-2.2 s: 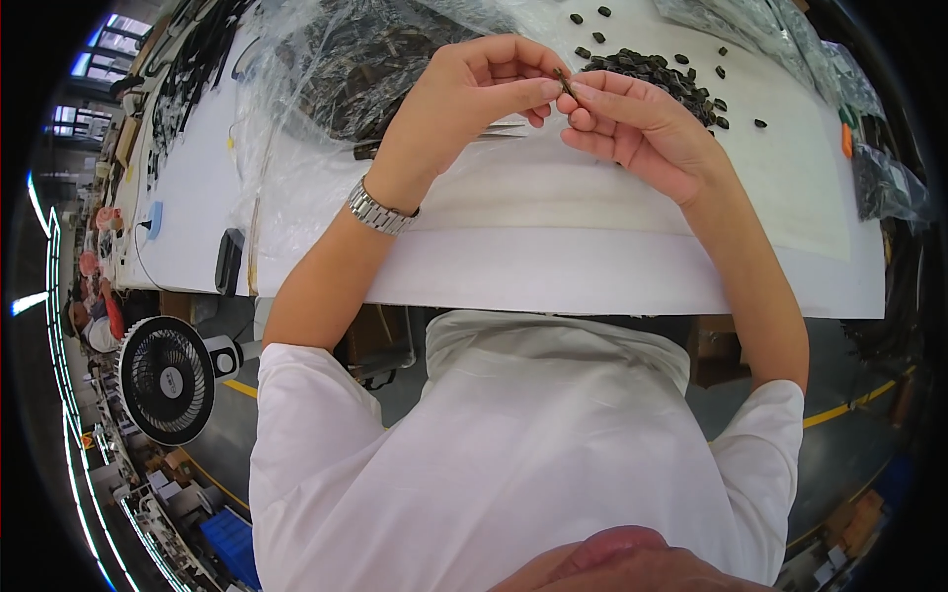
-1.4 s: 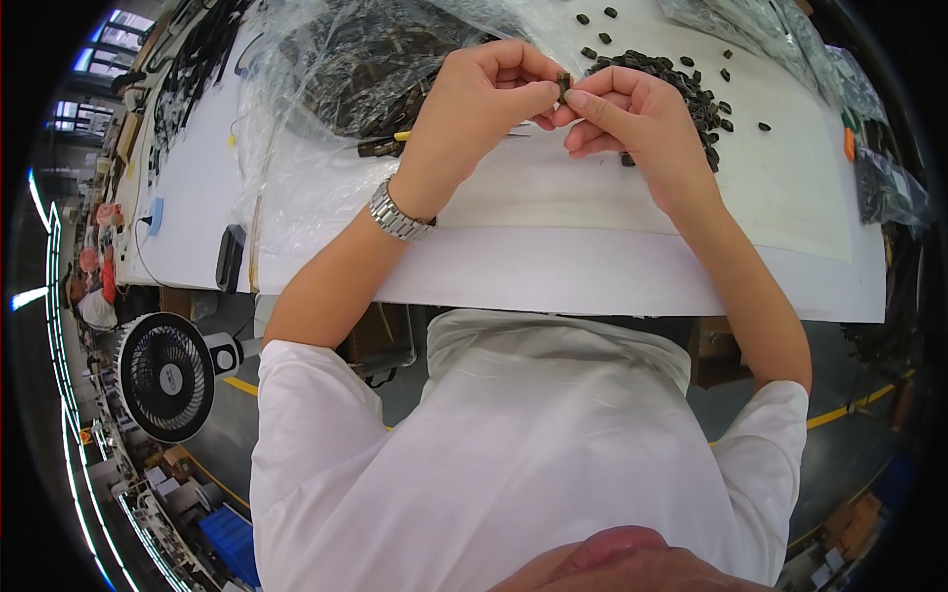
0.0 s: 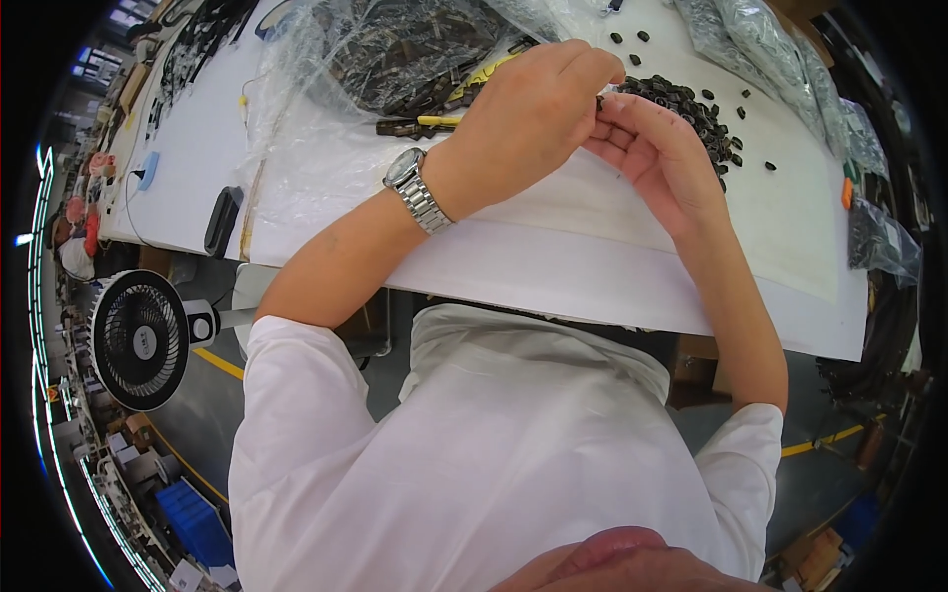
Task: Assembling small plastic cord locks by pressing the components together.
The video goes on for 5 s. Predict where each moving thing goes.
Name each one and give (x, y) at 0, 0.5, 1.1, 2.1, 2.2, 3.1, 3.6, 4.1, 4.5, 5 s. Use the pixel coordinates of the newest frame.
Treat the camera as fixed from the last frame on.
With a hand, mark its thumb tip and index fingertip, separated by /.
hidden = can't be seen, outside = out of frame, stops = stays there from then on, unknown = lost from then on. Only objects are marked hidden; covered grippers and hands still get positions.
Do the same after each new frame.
left hand: (591, 93)/(619, 78) (595, 118)/(592, 121) (607, 100)/(600, 98) (591, 100)/(591, 88) (589, 100)/(590, 89) (586, 96)/(583, 85) (596, 95)/(594, 92) (595, 88)/(585, 88) (604, 89)/(603, 91) (593, 78)/(597, 80)
right hand: (623, 97)/(595, 99) (607, 118)/(603, 113) (617, 101)/(621, 97) (610, 111)/(603, 95) (608, 112)/(603, 96) (602, 112)/(607, 100) (622, 102)/(607, 98) (613, 97)/(603, 90) (630, 94)/(603, 91) (614, 100)/(594, 97)

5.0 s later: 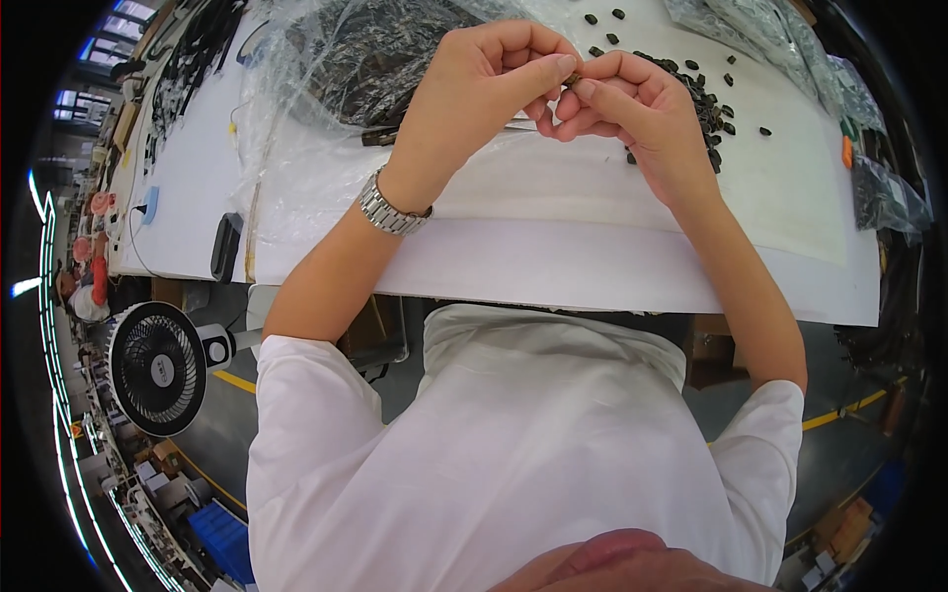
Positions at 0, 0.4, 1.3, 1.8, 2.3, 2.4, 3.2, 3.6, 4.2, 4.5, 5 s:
small dark cord lock piece: (572, 80) (581, 73) (625, 69) hidden hidden hidden hidden hidden hidden hidden hidden
small dark cord lock piece: hidden hidden hidden hidden (580, 72) (591, 77) (585, 108) (569, 90) (570, 89) (570, 94) (572, 103)
left hand: (566, 63)/(572, 64) (573, 67)/(570, 71) (534, 38)/(537, 48) (507, 46)/(506, 30) (564, 75)/(561, 78) (580, 83)/(578, 90) (577, 100)/(580, 119) (563, 91)/(562, 104) (558, 92)/(557, 91) (555, 96)/(553, 96) (564, 96)/(566, 96)
right hand: (591, 81)/(571, 82) (601, 79)/(583, 81) (634, 74)/(619, 74) (688, 82)/(681, 73) (602, 80)/(585, 68) (601, 78)/(582, 67) (599, 85)/(586, 89) (584, 90)/(575, 85) (585, 86)/(576, 98) (590, 77)/(567, 91) (583, 97)/(573, 102)

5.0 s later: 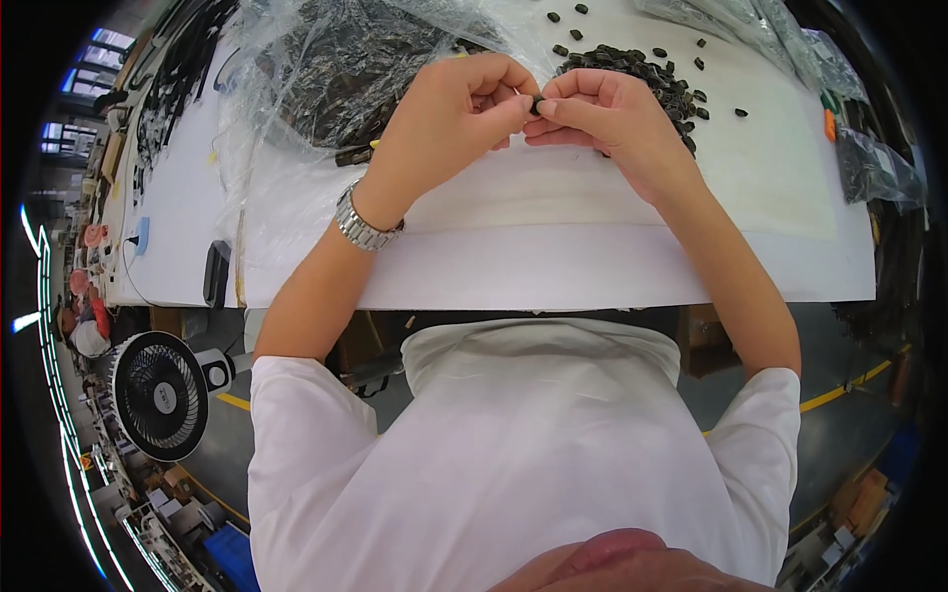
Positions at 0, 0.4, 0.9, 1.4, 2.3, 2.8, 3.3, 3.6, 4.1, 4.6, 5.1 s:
small dark cord lock piece: (536, 105) (541, 126) (541, 107) (554, 88) (541, 89) (538, 89) (536, 83) (537, 79) (534, 75) (533, 71) (537, 80)
left hand: (527, 99)/(530, 99) (536, 125)/(523, 127) (533, 119)/(528, 115) (533, 84)/(555, 85) (529, 99)/(527, 91) (520, 94)/(524, 72) (529, 86)/(525, 88) (526, 84)/(521, 83) (521, 80)/(519, 68) (521, 77)/(520, 71) (522, 82)/(527, 79)
right hand: (546, 98)/(538, 105) (548, 128)/(546, 121) (547, 115)/(553, 110) (571, 85)/(564, 71) (554, 93)/(540, 85) (551, 102)/(546, 88) (546, 94)/(539, 91) (544, 92)/(544, 83) (550, 74)/(539, 75) (545, 79)/(532, 76) (564, 83)/(534, 86)

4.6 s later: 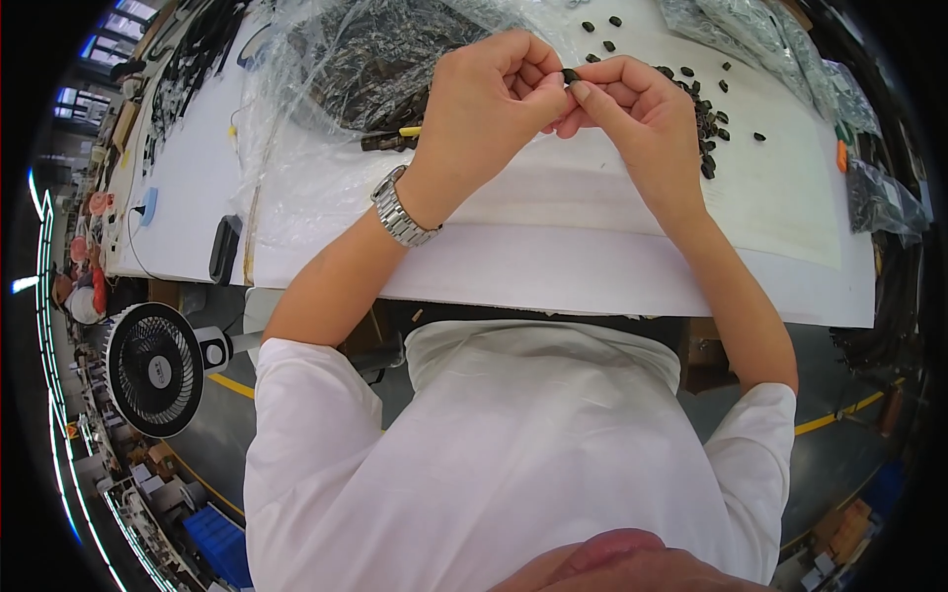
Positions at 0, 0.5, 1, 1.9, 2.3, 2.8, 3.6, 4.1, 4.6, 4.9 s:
small dark cord lock piece: (570, 77) (574, 86) (578, 81) (586, 91) (584, 95) hidden hidden hidden hidden hidden
small dark cord lock piece: hidden hidden hidden hidden hidden hidden (514, 68) (578, 106) stops
left hand: (558, 82)/(556, 75) (561, 86)/(564, 84) (570, 82)/(569, 80) (565, 103)/(571, 85) (573, 100)/(574, 91) (571, 83)/(576, 71) (505, 69)/(497, 63) (571, 97)/(570, 103) (573, 113)/(573, 111) (577, 109)/(570, 111)
right hand: (581, 86)/(568, 82) (600, 91)/(570, 91) (600, 88)/(575, 99) (604, 88)/(579, 106) (602, 92)/(580, 112) (609, 73)/(589, 93) (594, 95)/(590, 82) (588, 87)/(587, 91) (586, 94)/(583, 99) (580, 92)/(578, 97)

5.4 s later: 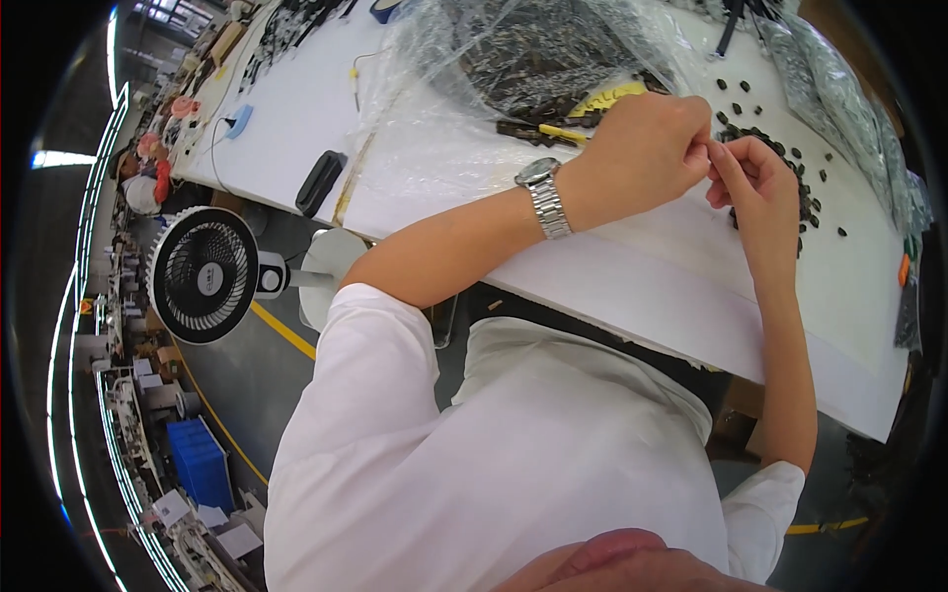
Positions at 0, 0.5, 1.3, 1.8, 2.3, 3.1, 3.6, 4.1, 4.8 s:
small dark cord lock piece: (712, 152) (718, 144) (702, 151) (704, 188) (703, 160) (719, 147) (706, 139) (705, 137) (708, 130)
left hand: (699, 146)/(689, 140) (708, 145)/(696, 137) (696, 141)/(690, 136) (700, 183)/(692, 183) (696, 168)/(689, 163) (710, 143)/(712, 146) (693, 139)/(694, 129) (691, 135)/(688, 124) (697, 127)/(690, 124)
right hand: (714, 144)/(712, 161) (724, 143)/(714, 142) (716, 148)/(698, 149) (711, 180)/(706, 183) (705, 167)/(712, 167) (728, 160)/(725, 139) (713, 152)/(714, 131) (708, 155)/(707, 139) (717, 140)/(704, 130)

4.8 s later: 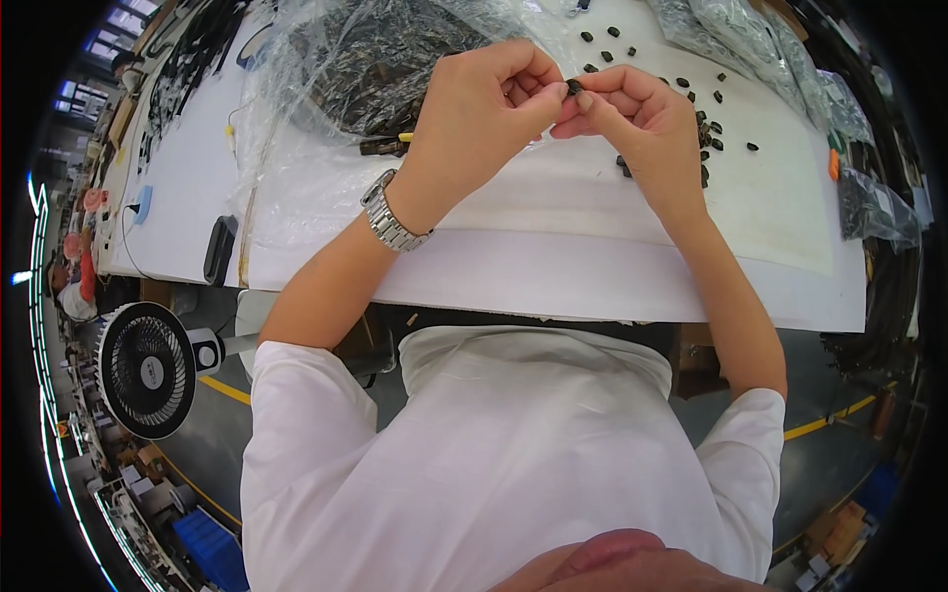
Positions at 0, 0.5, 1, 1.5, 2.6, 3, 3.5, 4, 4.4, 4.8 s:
small dark cord lock piece: (573, 87) (572, 83) (576, 84) (575, 90) (584, 95) (602, 94) hidden hidden hidden hidden
small dark cord lock piece: hidden hidden hidden hidden hidden hidden hidden (506, 74) (564, 101) (574, 120)
left hand: (559, 88)/(554, 87) (560, 91)/(557, 88) (564, 83)/(562, 79) (571, 78)/(574, 89) (572, 95)/(572, 84) (535, 57)/(539, 57) (507, 68)/(518, 51) (503, 67)/(508, 58) (564, 111)/(561, 116) (568, 116)/(565, 127)
right hand: (585, 95)/(571, 88) (580, 94)/(574, 88) (591, 91)/(569, 90) (596, 92)/(573, 98) (600, 89)/(574, 85) (618, 76)/(600, 87) (646, 80)/(639, 93) (681, 98)/(684, 77) (573, 109)/(567, 101) (589, 107)/(575, 106)

